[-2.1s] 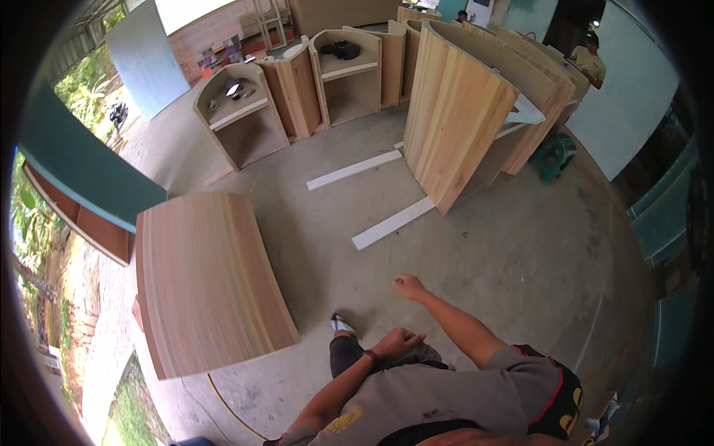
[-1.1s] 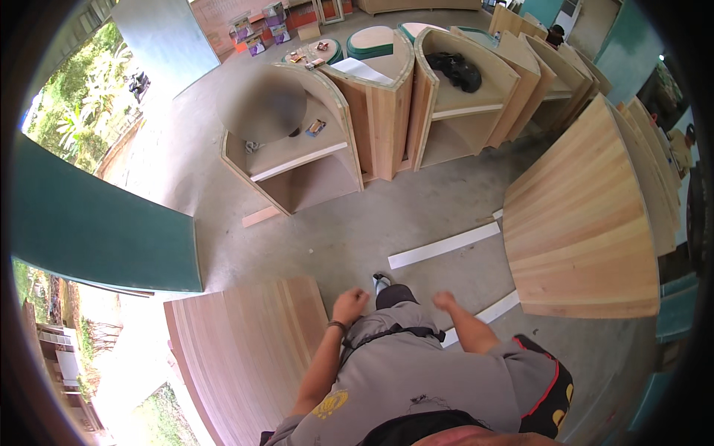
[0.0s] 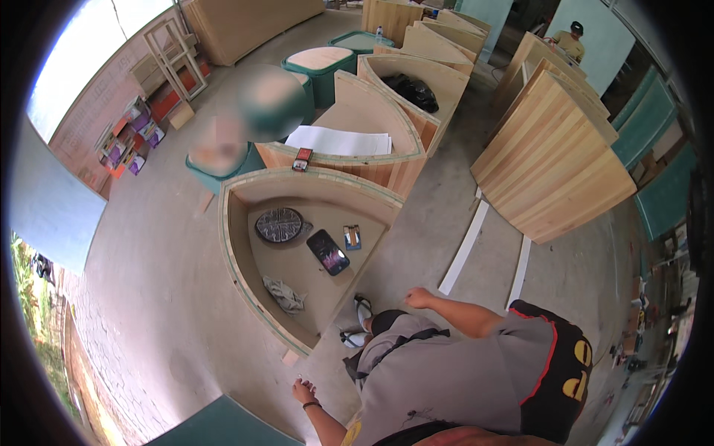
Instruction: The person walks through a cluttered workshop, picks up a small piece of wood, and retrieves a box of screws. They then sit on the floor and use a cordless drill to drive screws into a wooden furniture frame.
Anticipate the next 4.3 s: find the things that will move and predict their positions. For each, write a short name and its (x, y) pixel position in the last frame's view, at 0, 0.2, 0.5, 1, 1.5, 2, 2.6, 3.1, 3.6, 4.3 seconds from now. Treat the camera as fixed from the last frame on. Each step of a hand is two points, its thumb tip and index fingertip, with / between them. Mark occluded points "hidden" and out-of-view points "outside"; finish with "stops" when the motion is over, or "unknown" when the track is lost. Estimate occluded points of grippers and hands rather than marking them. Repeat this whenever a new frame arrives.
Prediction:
left hand: (297, 379)/(301, 379) (308, 369)/(312, 369) (320, 371)/(320, 372) (299, 363)/(299, 367) (286, 381)/(286, 385) (319, 361)/(320, 359) (439, 223)/(435, 226) (452, 113)/(440, 108) (422, 78)/(417, 81) (420, 69)/(406, 69)
right hand: (405, 301)/(406, 301) (380, 299)/(382, 297) (385, 291)/(387, 292) (404, 317)/(399, 319) (393, 348)/(396, 351) (420, 353)/(421, 353) (486, 290)/(483, 291) (491, 238)/(489, 242) (500, 184)/(499, 188) (490, 115)/(490, 117)

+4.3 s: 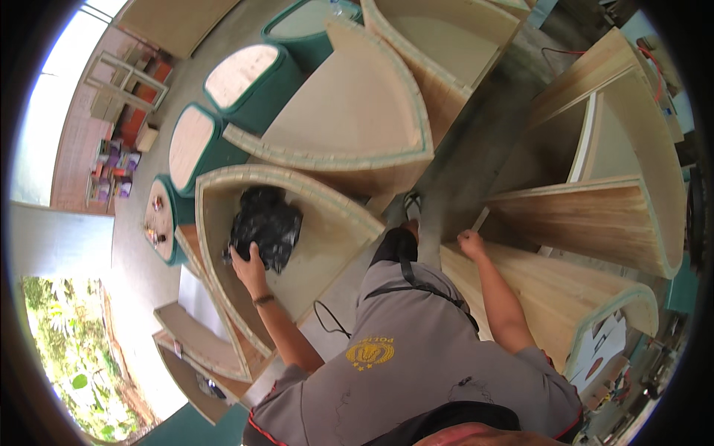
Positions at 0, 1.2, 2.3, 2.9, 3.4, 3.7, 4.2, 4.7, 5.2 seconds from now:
left hand: (252, 245)/(232, 245) (518, 57)/(509, 47) (539, 7)/(535, 7) (540, 0)/outside (525, 16)/(520, 14) (544, 8)/(543, 7) outside outside outside
right hand: (459, 235)/(460, 235) (531, 129)/(529, 133) (546, 60)/(545, 64) (566, 63)/(565, 67) (567, 73)/(565, 78) (574, 53)/(572, 57) (575, 46)/(577, 54) (576, 44)/(577, 50) (591, 54)/(590, 56)

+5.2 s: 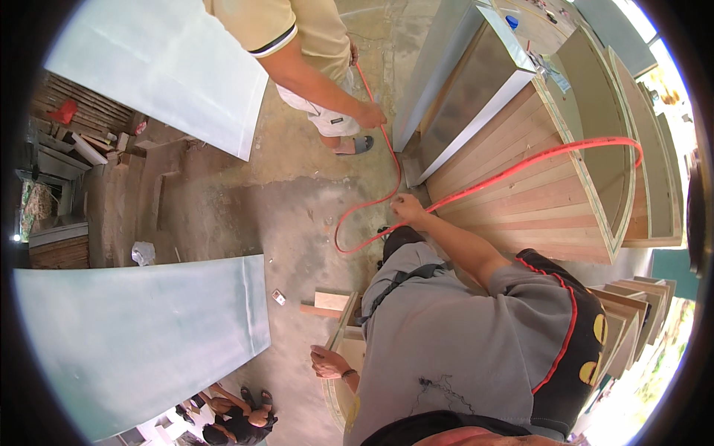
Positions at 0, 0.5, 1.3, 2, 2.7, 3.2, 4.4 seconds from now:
white printed paper ticket: outside outside (365, 117) (317, 146) (259, 210) (253, 229) (185, 329)
left hand: (313, 348)/(317, 351) (317, 348)/(316, 355) (318, 351)/(320, 355) (301, 311)/(292, 309) (258, 212)/(270, 204) (252, 230)/(263, 225) (208, 311)/(210, 302)
right hand: (393, 205)/(393, 204) (377, 116)/(375, 113) (377, 129)/(377, 130) (348, 165)/(347, 162) (292, 213)/(294, 215) (275, 202)/(284, 205) (324, 237)/(326, 238)

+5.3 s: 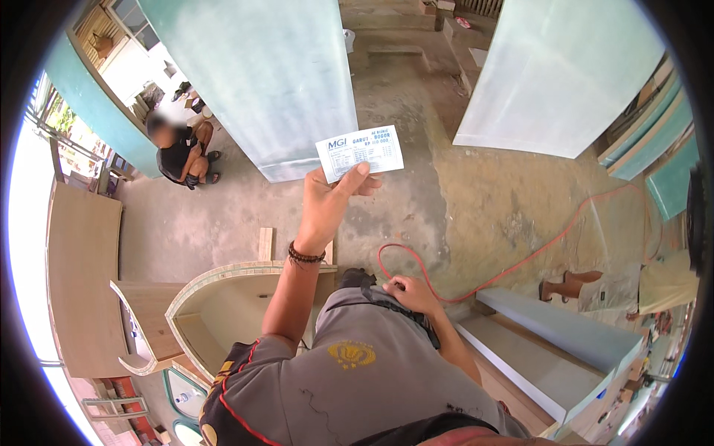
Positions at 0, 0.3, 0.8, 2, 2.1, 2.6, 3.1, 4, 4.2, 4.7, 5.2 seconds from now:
white printed paper ticket: (360, 153) (373, 155) (377, 159) (323, 157) (313, 155) (284, 137) (261, 128) (322, 75) (356, 36) (373, 13) (359, 5)
left hand: (365, 164)/(370, 160) (377, 169)/(381, 163) (384, 172)/(385, 167) (331, 167)/(335, 163) (320, 166)/(324, 162) (293, 141)/(295, 138) (265, 131)/(266, 136) (322, 79)/(329, 78) (356, 38)/(359, 40) (376, 14)/(377, 16) (361, 6)/(366, 9)
right hand: (387, 286)/(391, 287) (390, 291)/(394, 293) (395, 298)/(402, 307) (404, 295)/(414, 302) (404, 291)/(415, 297) (399, 229)/(411, 238) (395, 184)/(404, 191) (426, 142)/(428, 144) (458, 110)/(460, 114) (452, 83)/(454, 87) (432, 53)/(435, 57)

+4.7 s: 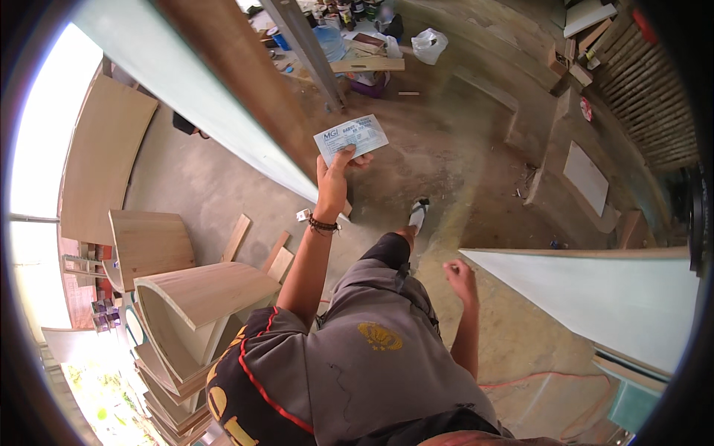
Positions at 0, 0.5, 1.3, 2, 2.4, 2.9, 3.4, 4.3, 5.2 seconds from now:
white printed paper ticket: (350, 138) (401, 55) (442, 45) outside outside outside outside outside outside
left hand: (349, 149)/(358, 146) (401, 60)/(409, 66) (443, 44)/(444, 55) outside outside outside outside outside outside
right hand: (447, 265)/(449, 267) (484, 178)/(484, 184) (512, 75)/(512, 79) outside outside outside outside outside outside

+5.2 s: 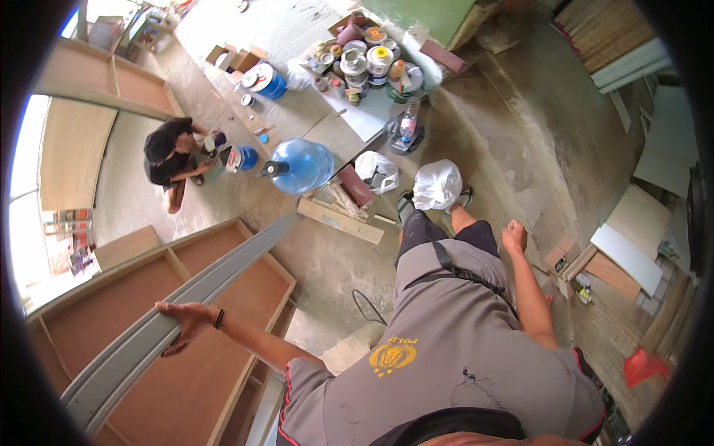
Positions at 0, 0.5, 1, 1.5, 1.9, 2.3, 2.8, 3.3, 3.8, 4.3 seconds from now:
white printed paper ticket: (509, 261) (501, 269) (482, 318) (466, 351) (455, 372) (458, 374) (463, 376) (443, 371) (458, 408) (487, 414)
left hand: (161, 300)/(163, 352) (253, 196)/(215, 223) (491, 195)/(502, 170) (431, 206)/(425, 207) (468, 277)/(468, 270) (513, 300)/(510, 296) (527, 333)/(526, 328) (528, 337)/(528, 331) (521, 394)/(521, 389) (534, 371)/(534, 368)
right hand: (506, 231)/(510, 231) (512, 265)/(516, 263) (465, 336)/(468, 334) (445, 354)/(448, 352) (456, 369)/(454, 368) (430, 362)/(427, 361) (461, 381)/(459, 379) (442, 376)/(437, 374) (457, 412)/(457, 411) (487, 417)/(485, 417)

